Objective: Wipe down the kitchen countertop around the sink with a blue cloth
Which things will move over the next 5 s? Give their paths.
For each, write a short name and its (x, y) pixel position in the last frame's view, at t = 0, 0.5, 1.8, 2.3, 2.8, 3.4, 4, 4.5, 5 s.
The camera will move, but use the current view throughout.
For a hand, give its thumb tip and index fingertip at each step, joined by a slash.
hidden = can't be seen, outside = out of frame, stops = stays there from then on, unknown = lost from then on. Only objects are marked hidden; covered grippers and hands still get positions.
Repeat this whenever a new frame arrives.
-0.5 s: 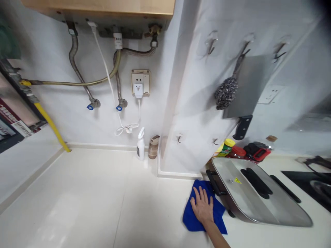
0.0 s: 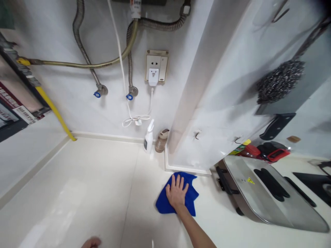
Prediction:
blue cloth: (177, 194) (158, 213) outside outside outside outside (189, 216) (179, 222) (153, 234)
right hand: (169, 186)/(174, 176) (146, 212)/(145, 194) outside outside outside/(170, 237) (199, 241)/(197, 222) (183, 204)/(191, 195) (186, 226)/(184, 212) outside/(190, 244)

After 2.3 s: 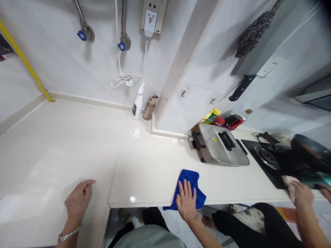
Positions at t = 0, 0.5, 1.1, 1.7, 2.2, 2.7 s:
blue cloth: (188, 191) (161, 189) (178, 185) (166, 164) (159, 166) (138, 173)
left hand: (87, 185)/(92, 182) (87, 185)/(92, 182) (86, 188)/(92, 184) (150, 184)/(158, 175) (146, 175)/(154, 165) (119, 176)/(126, 169)
right hand: (179, 195)/(180, 182) (148, 191)/(152, 176) (172, 177)/(172, 167) (163, 156)/(170, 151) (164, 169)/(163, 162) (171, 185)/(166, 179)

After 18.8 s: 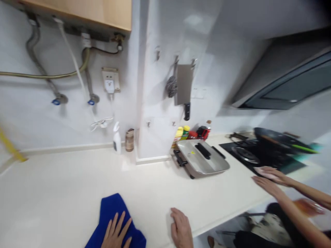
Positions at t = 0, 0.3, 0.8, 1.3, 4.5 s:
blue cloth: (116, 227) outside outside (150, 222) (126, 198)
left hand: (125, 237)/(130, 221) outside/(109, 236) outside/(114, 231) (164, 229)/(163, 208) (135, 195)/(137, 185)

